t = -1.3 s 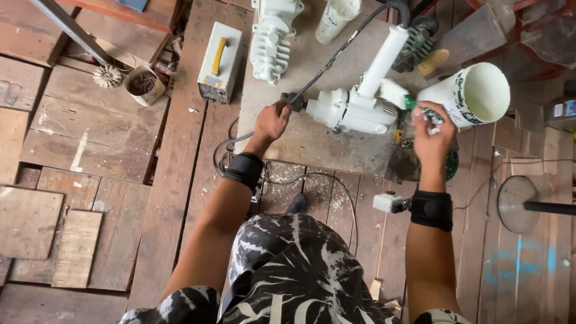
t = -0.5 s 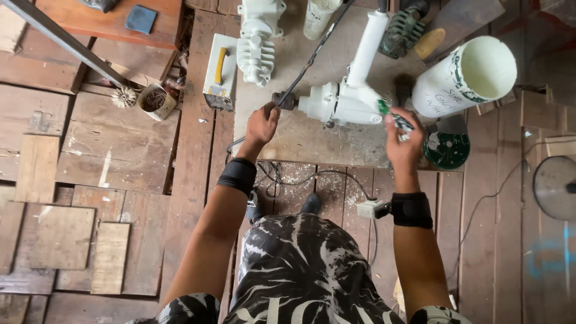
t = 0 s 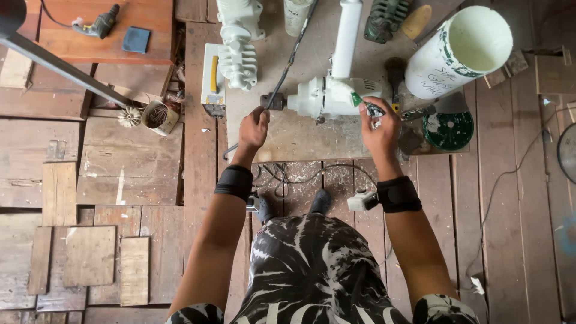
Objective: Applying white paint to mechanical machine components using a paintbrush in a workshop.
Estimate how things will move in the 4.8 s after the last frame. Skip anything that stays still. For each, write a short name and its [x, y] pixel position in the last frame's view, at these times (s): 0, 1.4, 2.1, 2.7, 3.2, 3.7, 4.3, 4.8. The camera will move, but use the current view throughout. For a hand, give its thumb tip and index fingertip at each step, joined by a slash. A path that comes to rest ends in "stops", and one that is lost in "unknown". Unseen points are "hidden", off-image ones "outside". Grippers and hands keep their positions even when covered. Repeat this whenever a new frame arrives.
green-handled paintbrush: [356, 99] [410, 114] [445, 112] [444, 103] [444, 104] [438, 104] [432, 108] [430, 112]
white-painted electric drill: [335, 95] [335, 95] [335, 95] [335, 95] [332, 104] [329, 105] [355, 111] [356, 112]
black power cord: [277, 88] [275, 88] [290, 53] [275, 88] [266, 68] [258, 63] [277, 91] [272, 95]
left hand: [265, 110]/[266, 117] [263, 109]/[265, 115] [302, 56]/[294, 60] outside outside [309, 5]/[302, 1] [311, 51]/[311, 45] [299, 51]/[299, 48]
right hand: [364, 105]/[368, 98] [414, 120]/[418, 118] [461, 118]/[458, 119] [456, 109]/[452, 110] [454, 110]/[449, 110] [450, 110]/[446, 112] [443, 115]/[439, 116] [441, 118]/[439, 119]

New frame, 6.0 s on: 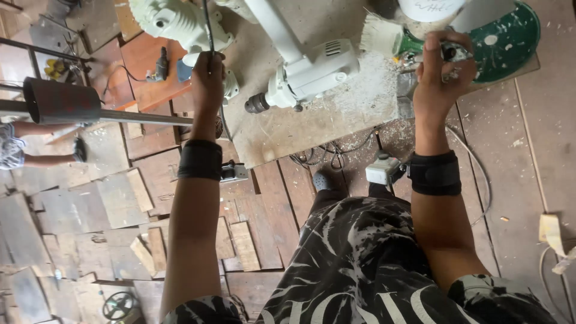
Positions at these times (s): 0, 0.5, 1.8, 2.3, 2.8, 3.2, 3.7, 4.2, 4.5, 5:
green-handled paintbrush: [409, 44] [370, 58] [348, 75] [338, 76] [333, 72] [333, 63] [339, 56] [339, 36] [396, 14] [374, 15]
black power cord: [212, 45] [231, 70] [241, 77] [240, 85] [239, 83] [241, 84] [245, 83] [245, 84] [246, 84] [245, 79]
left hand: [214, 55]/[221, 61] [238, 83]/[223, 63] [244, 108]/[252, 112] [248, 115]/[253, 119] [249, 118]/[253, 121] [250, 119]/[255, 120] [253, 118]/[257, 120] [252, 118]/[258, 119] stops
right hand: [430, 44]/[432, 44] [389, 51]/[393, 51] [360, 82]/[360, 71] [350, 85]/[349, 74] [343, 82]/[342, 74] [337, 76]/[336, 67] [341, 60]/[343, 55] [349, 27]/[351, 25] [407, 3]/outside [392, 0]/outside

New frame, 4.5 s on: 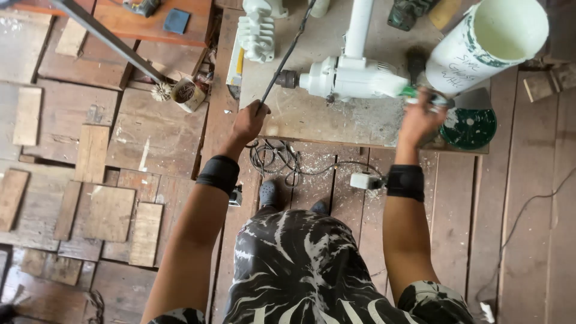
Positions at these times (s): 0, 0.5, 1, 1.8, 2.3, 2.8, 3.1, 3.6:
green-handled paintbrush: [408, 91] [396, 83] [399, 79] [380, 92] [378, 92] [411, 75] [431, 69] [426, 77]
black power cord: [275, 76] [275, 72] [280, 72] [292, 81] [293, 74] [286, 69] [277, 65] [301, 36]
left hand: [264, 106]/[265, 110] [263, 103]/[265, 107] [267, 101]/[269, 106] [274, 109]/[276, 114] [275, 107]/[276, 112] [271, 104]/[270, 110] [266, 103]/[259, 103] [292, 76]/[296, 80]
right hand: [419, 88]/[427, 87] [413, 80]/[418, 81] [415, 76]/[418, 76] [398, 85]/[403, 86] [390, 94]/[395, 93] [423, 75]/[426, 76] [438, 67]/[438, 69] [427, 92]/[431, 83]

